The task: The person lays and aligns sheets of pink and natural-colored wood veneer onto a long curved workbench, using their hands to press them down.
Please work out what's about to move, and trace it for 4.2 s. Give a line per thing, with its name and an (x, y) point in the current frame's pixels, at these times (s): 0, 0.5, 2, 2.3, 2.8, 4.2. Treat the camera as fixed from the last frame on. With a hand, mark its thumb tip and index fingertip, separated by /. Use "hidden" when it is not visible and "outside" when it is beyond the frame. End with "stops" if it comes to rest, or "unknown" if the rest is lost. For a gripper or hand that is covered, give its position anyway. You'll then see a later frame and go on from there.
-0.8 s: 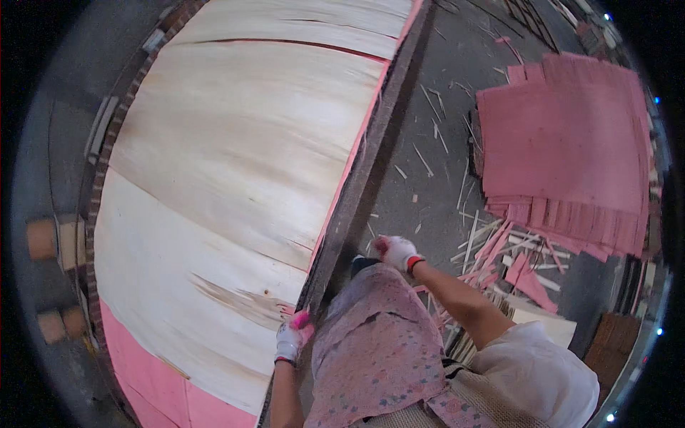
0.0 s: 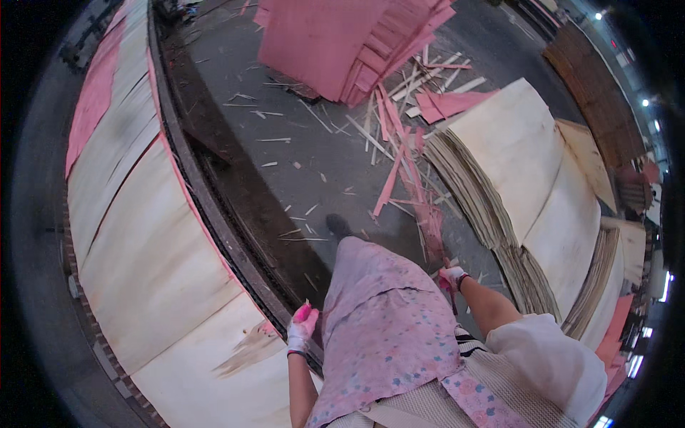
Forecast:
long pink veneer strip: hidden hidden (388, 122) (391, 165) (369, 210) (278, 315)
small pink utility knife: (303, 312) (325, 295) (400, 223) (391, 201) (368, 229) (264, 349)
left hand: (316, 311)/(309, 305) (338, 294)/(332, 290) (403, 218)/(400, 220) (414, 188)/(383, 188) (376, 214)/(374, 213) (269, 350)/(259, 347)
right hand: (437, 272)/(438, 277) (446, 220)/(445, 222) (400, 135)/(403, 137) (425, 149)/(422, 156) (374, 185)/(362, 184) (295, 297)/(298, 297)

